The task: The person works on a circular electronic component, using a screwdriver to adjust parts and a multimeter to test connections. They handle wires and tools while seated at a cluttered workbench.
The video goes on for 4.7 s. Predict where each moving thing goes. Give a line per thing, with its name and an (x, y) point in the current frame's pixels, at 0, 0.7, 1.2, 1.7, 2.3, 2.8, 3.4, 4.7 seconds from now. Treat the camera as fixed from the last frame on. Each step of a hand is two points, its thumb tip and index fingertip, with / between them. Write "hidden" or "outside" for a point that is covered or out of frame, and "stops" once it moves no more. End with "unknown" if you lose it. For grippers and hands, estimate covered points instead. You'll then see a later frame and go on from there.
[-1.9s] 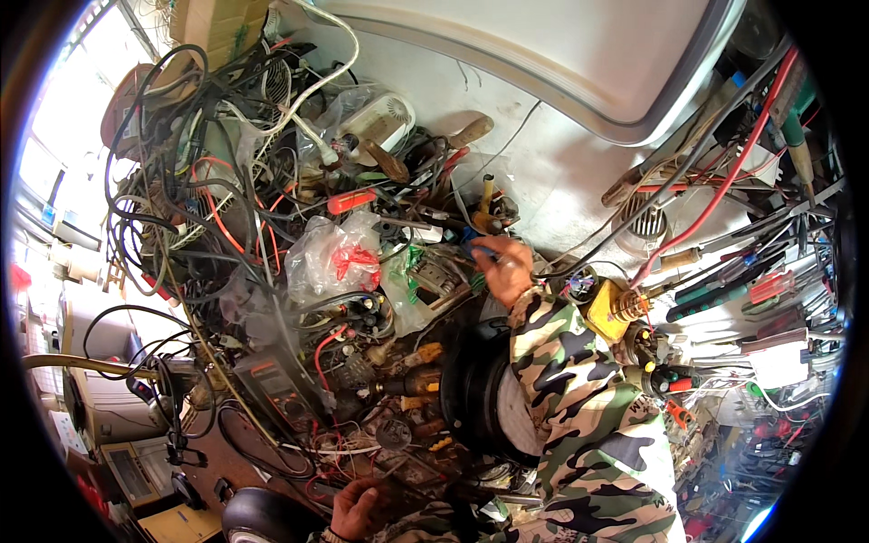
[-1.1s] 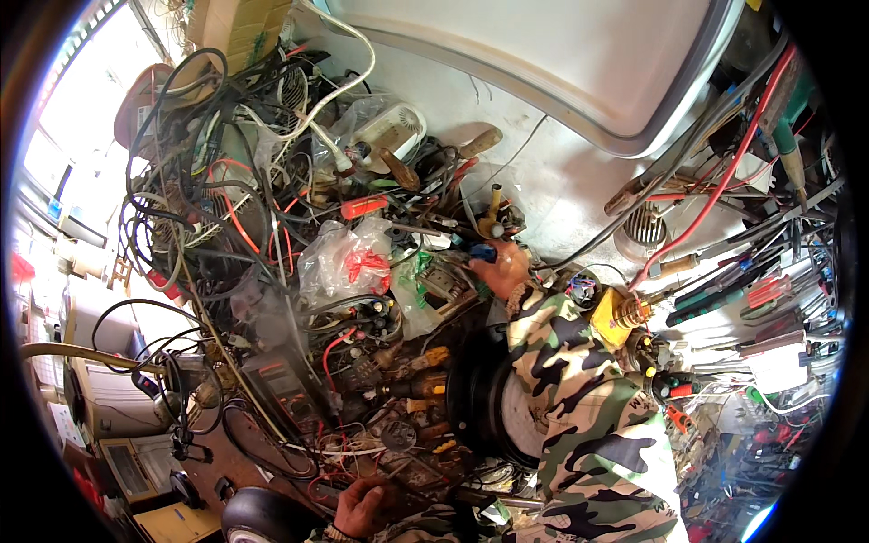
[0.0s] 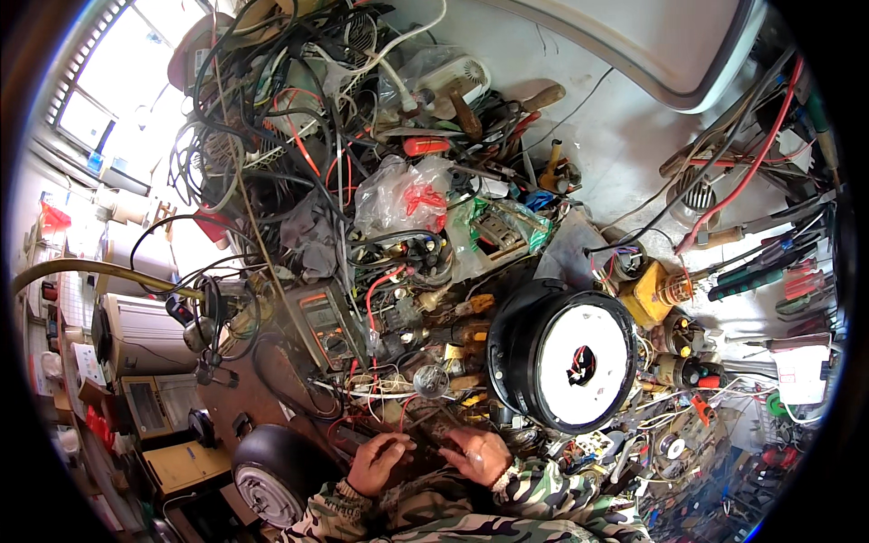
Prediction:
left hand: (399, 446)/(405, 437) (399, 252)/(391, 231) (352, 290)/(347, 281) (344, 364)/(341, 343) (411, 475)/(409, 457) (410, 472)/(406, 457) (404, 473)/(401, 459) (396, 468)/(400, 455)
right hand: (442, 453)/(447, 438) (450, 452)/(453, 436) (441, 450)/(447, 433) (445, 448)/(450, 434) (468, 472)/(476, 459) (483, 475)/(491, 470) (499, 475)/(507, 467) (681, 436)/(684, 430)

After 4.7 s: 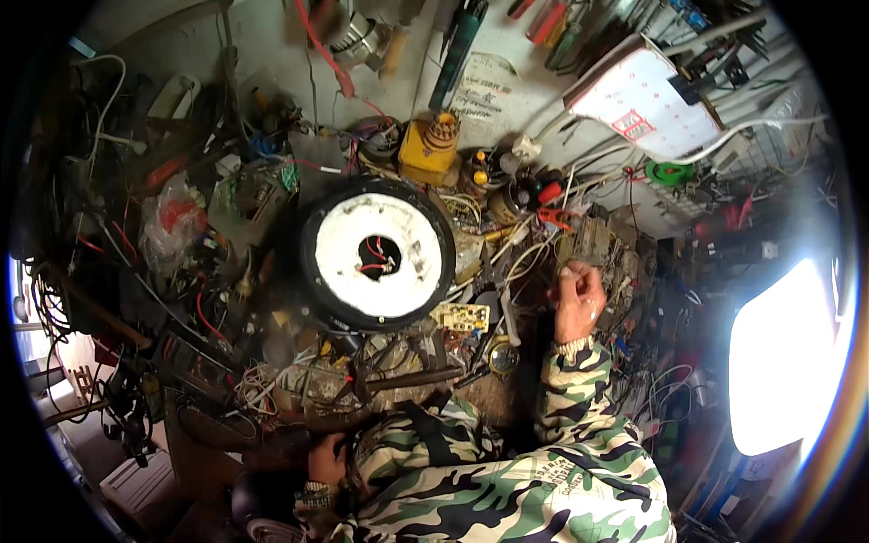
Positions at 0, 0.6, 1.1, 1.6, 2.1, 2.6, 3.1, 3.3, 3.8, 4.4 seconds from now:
small round metal tin: (278, 348) (278, 348) (278, 348) (278, 348) (278, 348) (250, 330) (226, 313) (232, 323) (475, 395) (523, 321)
left hand: (345, 450)/(341, 437) (360, 470)/(356, 458) (366, 483)/(361, 472) (387, 481)/(380, 469) (363, 461)/(355, 450) (305, 351)/(267, 330) (240, 322)/(213, 315) (249, 329)/(218, 309) (464, 411)/(477, 365) (329, 307)/(282, 286)
right hand: (565, 267)/(567, 260) (484, 402)/(491, 399) (480, 420)/(488, 403) (480, 415)/(492, 401) (482, 415)/(493, 402) (494, 390)/(494, 392) (485, 412)/(490, 401) (484, 414)/(485, 401) (479, 395)/(477, 367) (538, 314)/(526, 308)

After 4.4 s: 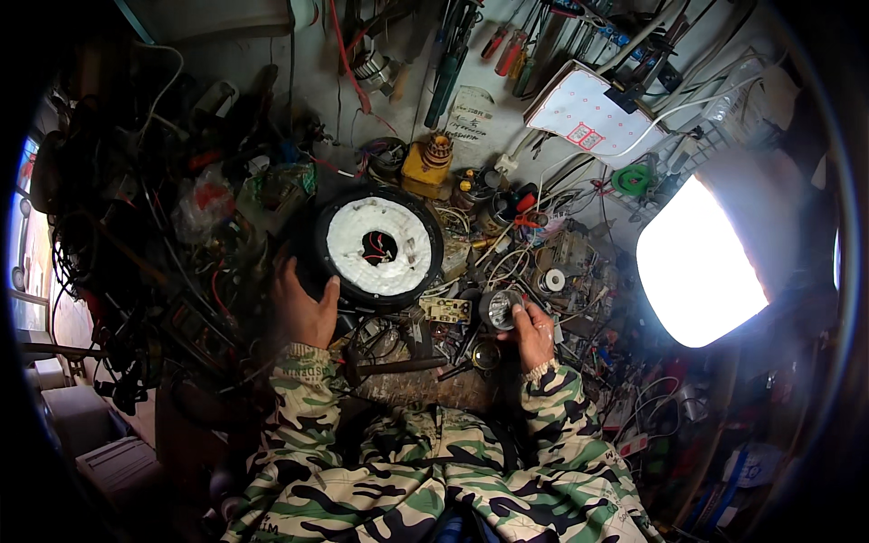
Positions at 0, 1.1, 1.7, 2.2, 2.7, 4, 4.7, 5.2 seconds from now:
round black cooker base with white lining: (372, 248) (351, 268) (313, 350) (309, 362) (301, 367) (312, 360) (314, 356) (329, 344)
clear zip plastic bag: (331, 172) (331, 172) (331, 172) (331, 172) (331, 172) (331, 172) (331, 172) (316, 206)
left hand: (333, 282)/(295, 259) (307, 290)/(283, 270) (270, 386)/(250, 349) (268, 398)/(257, 368) (262, 397)/(257, 373) (268, 389)/(264, 366) (275, 389)/(272, 363) (293, 383)/(282, 357)
right hand: (516, 305)/(506, 301) (524, 297)/(529, 298) (547, 311)/(548, 305) (509, 336)/(510, 333) (420, 382)/(412, 370) (434, 344)/(434, 337) (356, 291)/(347, 278) (396, 232)/(399, 229)

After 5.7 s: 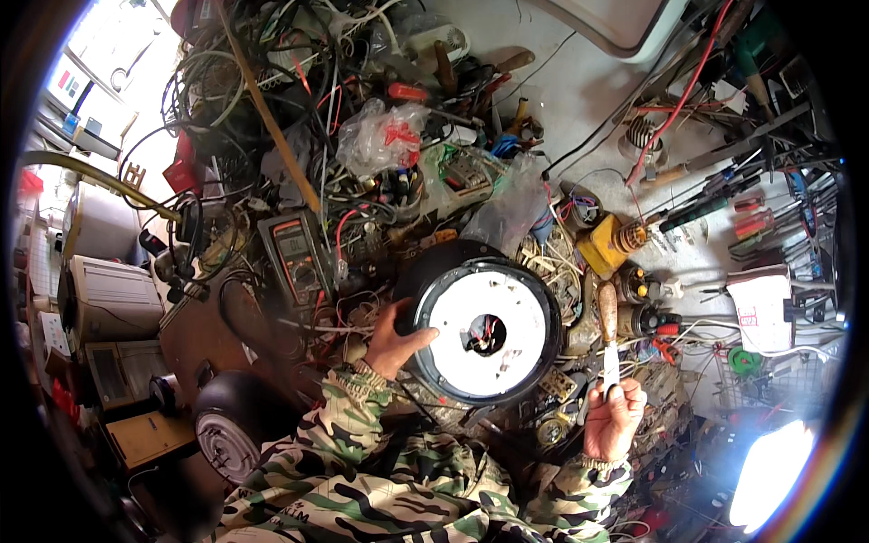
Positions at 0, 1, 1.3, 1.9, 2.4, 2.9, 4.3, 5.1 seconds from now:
wooden-handled knife: (610, 333) (287, 409) (301, 434) (192, 499) (187, 484) (207, 483) (176, 480) (180, 473)
hammer with dark wooden handle: (487, 406) (487, 406) (501, 404) (522, 401) (415, 424) (356, 418) (325, 429) (324, 446)
left hand: (428, 334)/(413, 305) (292, 416)/(300, 395) (295, 437)/(307, 430) (183, 499)/(179, 482) (174, 482)/(180, 468) (191, 483)/(198, 474) (166, 480)/(161, 470) (171, 478)/(173, 465)
right hand: (618, 387)/(621, 384) (417, 449)/(420, 444) (459, 440)/(464, 432) (524, 416)/(533, 402) (416, 433)/(427, 426) (360, 423)/(368, 415) (333, 433)/(337, 426) (334, 450)/(336, 441)

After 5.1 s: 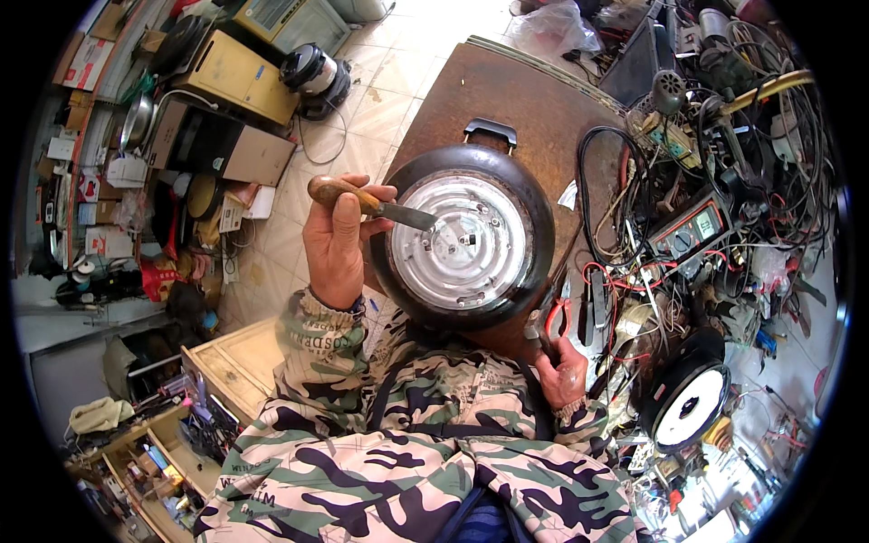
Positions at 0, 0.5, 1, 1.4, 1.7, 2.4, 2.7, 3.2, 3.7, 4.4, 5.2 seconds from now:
wooden-handled knife: (369, 205) (404, 199) (391, 218) (389, 234) (386, 241) (386, 251) (382, 244) (385, 250) (394, 246) (393, 252) (394, 254)
hammer with dark wooden handle: (549, 349) (506, 371) (450, 386) (448, 383) (384, 337) (333, 316) (321, 325) (337, 323) (336, 320) (325, 326) (337, 324)
left hand: (346, 197)/(362, 179) (423, 212)/(428, 204) (428, 220)/(420, 213) (421, 231)/(427, 218) (416, 234)/(425, 218) (420, 238)/(427, 221) (416, 237)/(425, 220) (420, 238)/(426, 222) stops
right hand: (540, 354)/(546, 348) (496, 368)/(502, 370) (441, 380)/(449, 382) (439, 373)/(450, 374) (379, 350)/(397, 335) (344, 336)/(346, 310) (333, 340)/(331, 297) (343, 345)/(347, 303) (342, 349)/(343, 301) (344, 350)/(344, 302) (345, 346)/(348, 308)

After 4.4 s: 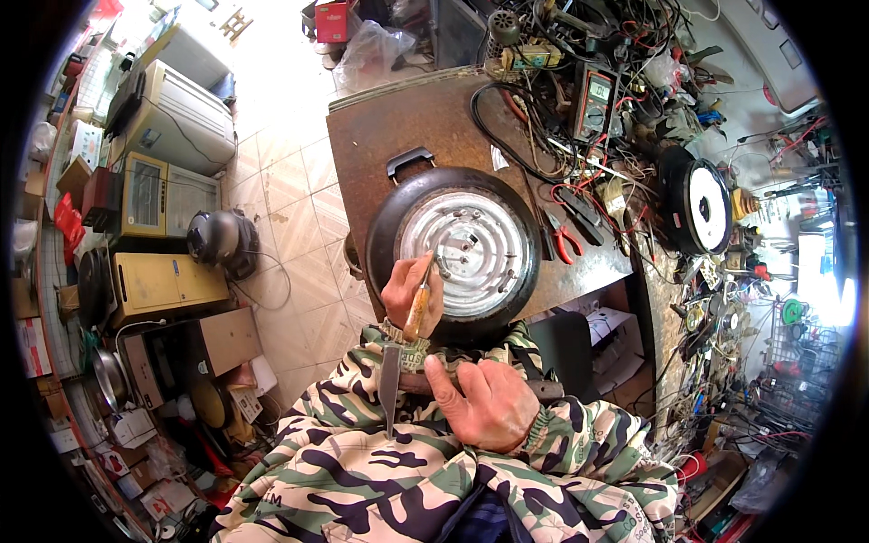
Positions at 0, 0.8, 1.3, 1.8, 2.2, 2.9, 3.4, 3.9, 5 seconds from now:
hammer with dark wooden handle: (432, 386) (436, 379) (434, 393) (443, 384) (446, 381) (440, 382) (433, 394) (438, 381) (452, 364)
left hand: (433, 269)/(430, 253) (432, 273)/(430, 254) (433, 275)/(430, 253) (438, 278)/(434, 258) (439, 295)/(429, 270) (433, 297)/(423, 274) (434, 300)/(424, 276) (417, 298)/(416, 275) (425, 277)/(421, 262)
right hand: (459, 392)/(432, 352) (456, 391)/(435, 357) (459, 396)/(435, 365) (458, 387)/(435, 361) (467, 383)/(444, 355) (461, 394)/(435, 366) (458, 393)/(436, 366) (462, 387)/(437, 358) (475, 372)/(453, 339)

